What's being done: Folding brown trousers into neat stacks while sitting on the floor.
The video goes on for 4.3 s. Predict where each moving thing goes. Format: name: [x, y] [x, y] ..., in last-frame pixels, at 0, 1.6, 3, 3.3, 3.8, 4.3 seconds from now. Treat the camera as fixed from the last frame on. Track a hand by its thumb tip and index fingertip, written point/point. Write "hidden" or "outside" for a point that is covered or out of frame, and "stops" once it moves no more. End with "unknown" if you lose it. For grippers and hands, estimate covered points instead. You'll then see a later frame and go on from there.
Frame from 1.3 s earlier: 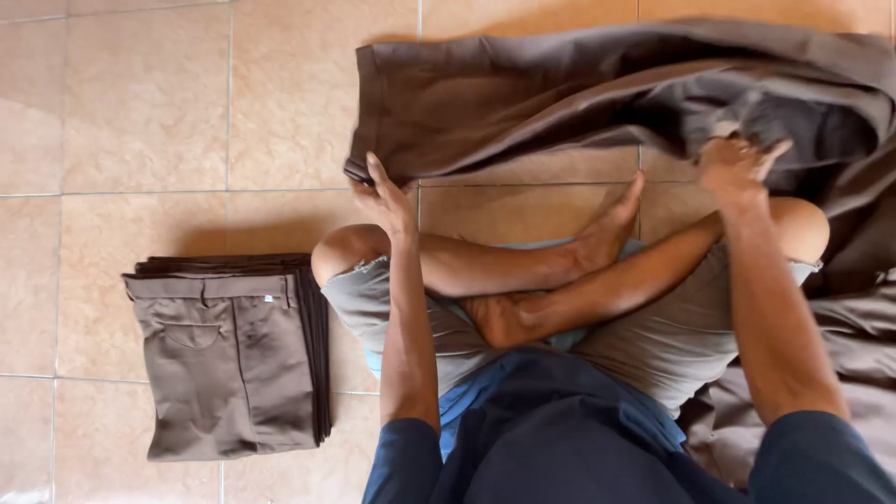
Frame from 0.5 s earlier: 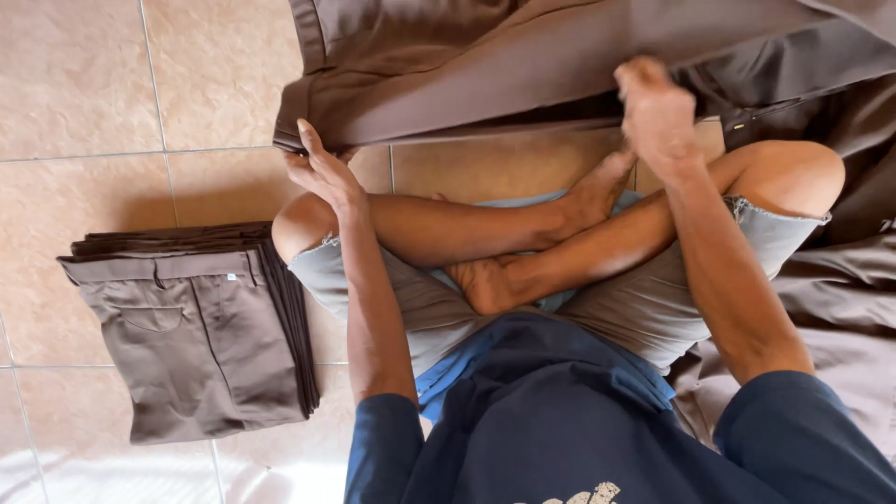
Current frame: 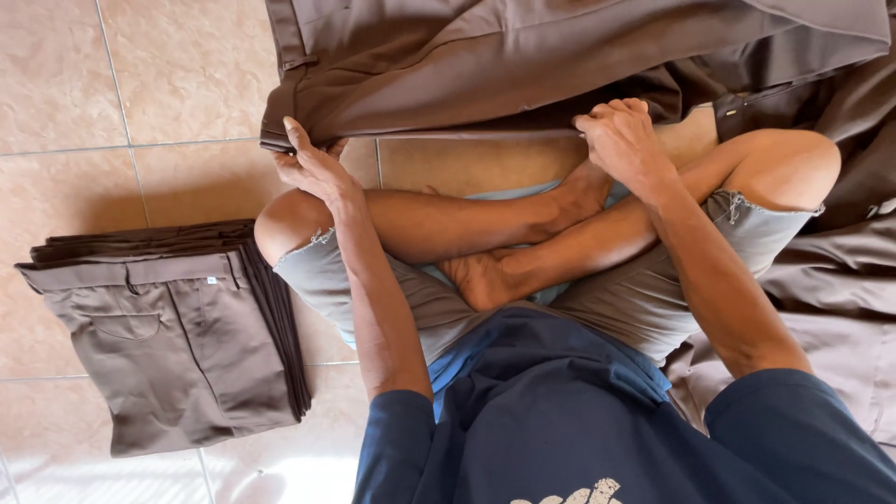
brown trousers: [539, 56] [523, 44] [429, 78] [435, 73] [442, 76] [439, 95]
left hand: [283, 120]/[274, 127] [557, 131]/[531, 69] [263, 114]/[252, 94] [274, 125]/[268, 109] [280, 137]/[271, 113] [266, 143]/[261, 117]
right hand: [577, 117]/[590, 128] [616, 87]/[608, 86] [549, 172]/[554, 163] [568, 115]/[570, 93] [557, 115]/[557, 96] [552, 167]/[571, 133]

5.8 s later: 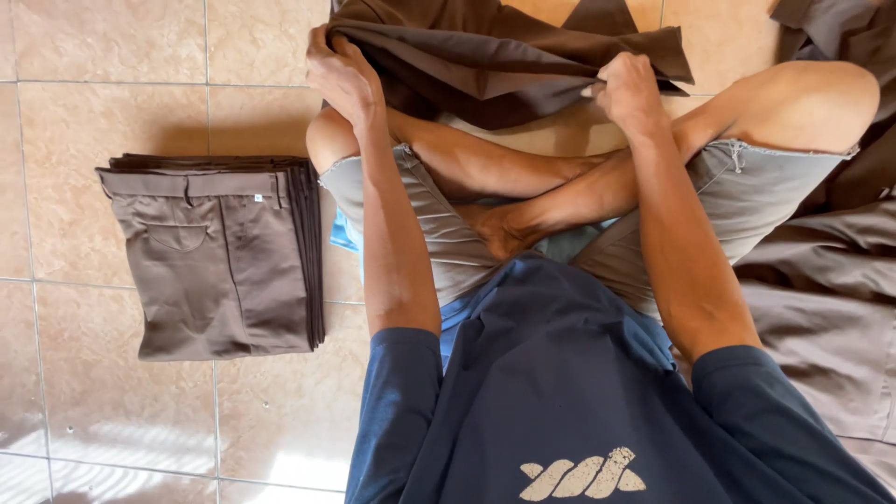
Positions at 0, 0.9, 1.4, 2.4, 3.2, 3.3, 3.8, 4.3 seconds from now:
brown trousers: [483, 56] [479, 32] outside [481, 8] [471, 11] [473, 24] [473, 1] outside
left hand: [334, 45]/[341, 29] [340, 53]/[343, 46] [319, 73]/[318, 43] [423, 75]/[403, 38] [463, 79]/[466, 73] [460, 79]/[465, 75] [455, 73]/[458, 73] [497, 66]/[461, 8]
right hand: [596, 91]/[608, 86] [677, 26]/[672, 1] [754, 5]/[767, 4] [681, 43]/[710, 35] [689, 15]/[702, 28] [702, 12]/[706, 19] [680, 14]/[686, 14] [603, 13]/outside

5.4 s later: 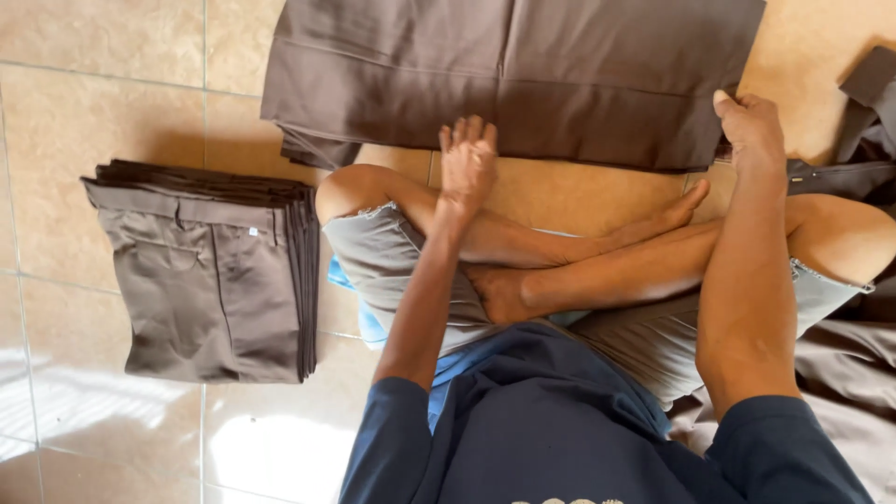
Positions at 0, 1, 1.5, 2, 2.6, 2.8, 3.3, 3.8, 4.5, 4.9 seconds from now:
brown trousers: [504, 77] [524, 84] [533, 74] [436, 65] [448, 57] [504, 55] [555, 56] [542, 37] [529, 21] [515, 35]
left hand: [490, 155]/[486, 128] [519, 174]/[513, 152] [515, 176]/[515, 150] [539, 183]/[544, 159] [556, 189]/[554, 155] [564, 186]/[561, 168] [531, 124]/[505, 85] [535, 68]/[515, 9] [549, 61]/[530, 52] [518, 79]/[508, 80]
right hand: [720, 96]/[719, 108] [764, 95]/[767, 98] [802, 48]/[802, 41] [489, 21]/[475, 4] [565, 97]/[571, 96] [701, 89]/[727, 79] [655, 114]/[685, 71] [627, 116]/[683, 63] [744, 66]/[762, 69] [730, 72]/[739, 81]

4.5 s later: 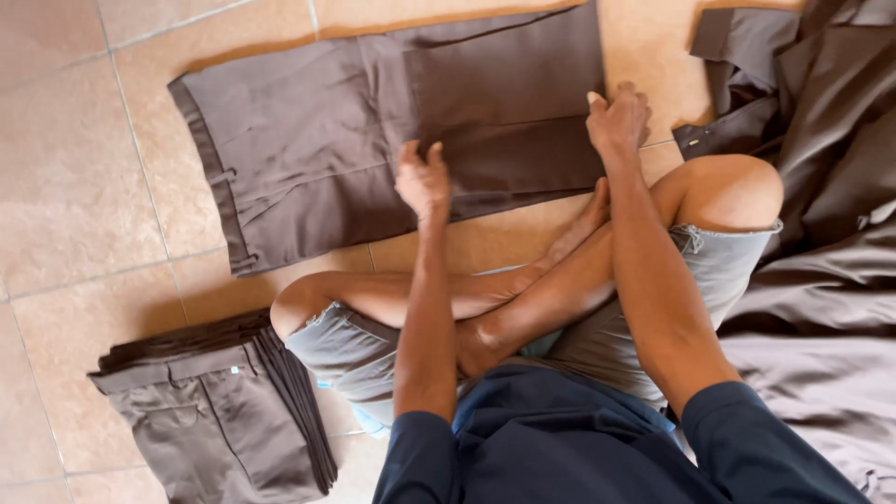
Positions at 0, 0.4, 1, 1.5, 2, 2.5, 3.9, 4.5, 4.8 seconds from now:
brown trousers: [406, 126] [403, 137] [407, 139] [409, 144] [409, 150] [447, 157] [411, 151] [409, 155] [414, 142]
left hand: [436, 150]/[418, 147] [416, 172]/[410, 174] [416, 170]/[411, 175] [424, 174]/[412, 154] [423, 187]/[418, 169] [468, 206]/[453, 188] [479, 229]/[481, 229] [338, 217]/[329, 224] [357, 204]/[327, 216]
right hand: [599, 95]/[618, 91] [598, 98]/[609, 102] [602, 101]/[612, 107] [599, 103]/[612, 111] [599, 108]/[609, 113] [647, 100]/[654, 87] [509, 163]/[526, 160] [476, 168]/[483, 129] [470, 170]/[488, 129]

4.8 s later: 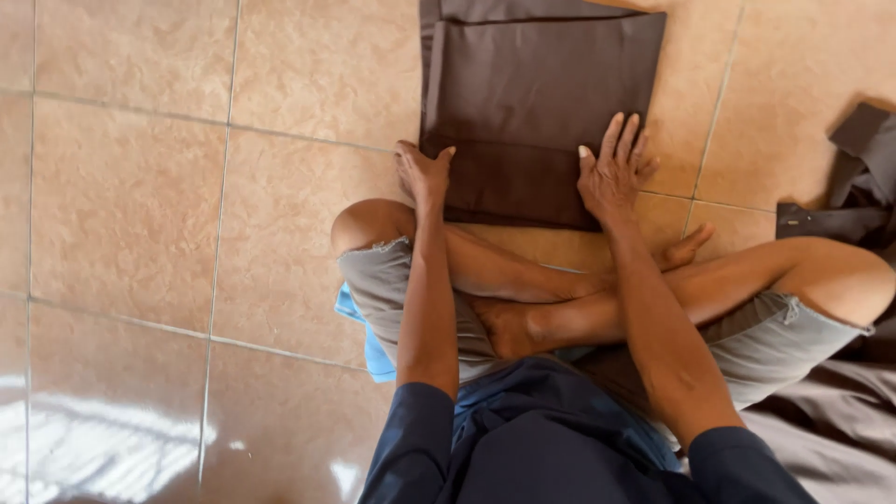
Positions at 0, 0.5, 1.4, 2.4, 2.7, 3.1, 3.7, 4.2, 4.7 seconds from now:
brown trousers: [536, 112] [564, 133] [541, 115] [572, 114] [574, 108] [577, 105] [565, 121] [568, 126] [571, 129]
left hand: [452, 154]/[417, 155] [489, 132]/[494, 115] [548, 196]/[533, 170] [471, 143]/[446, 120] [489, 87]/[475, 59] [485, 79]/[464, 51] [469, 158]/[457, 155] [470, 152]/[458, 151] [475, 150]/[458, 150]
right hand: [582, 157]/[615, 123] [554, 81]/[544, 56] [581, 178]/[594, 191] [611, 169]/[651, 144] [602, 171]/[640, 149] [598, 170]/[637, 145] [641, 160]/[667, 156] [652, 157]/[667, 164] [641, 154]/[667, 161]

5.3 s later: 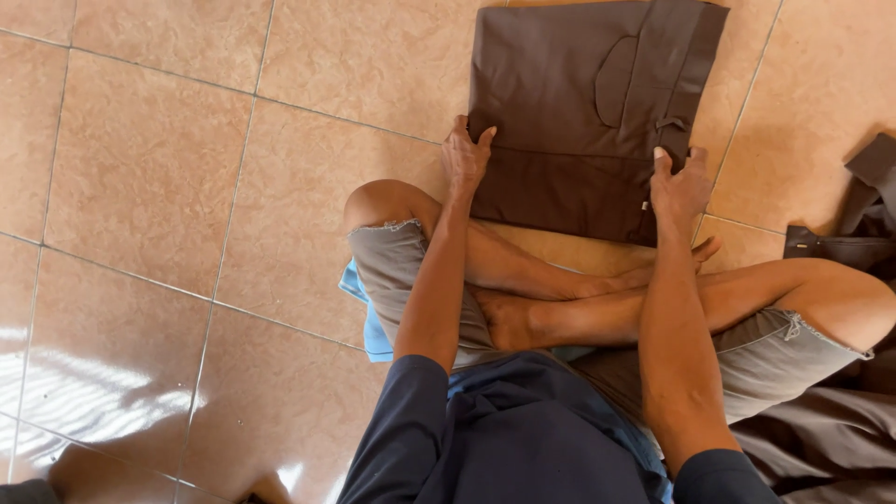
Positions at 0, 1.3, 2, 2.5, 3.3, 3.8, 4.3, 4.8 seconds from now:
brown trousers: [588, 122] [54, 284] [153, 333] [169, 297] [311, 270] hidden hidden hidden
left hand: [493, 131]/[469, 123] [119, 306]/[106, 305] [207, 393]/[200, 414] [212, 372]/[199, 403] [482, 136]/[448, 104] outside outside outside
right hand: [662, 150]/[691, 153] [274, 103]/[257, 79] [255, 259]/[221, 242] [259, 237]/[235, 211] [687, 122]/[737, 88] outside outside outside

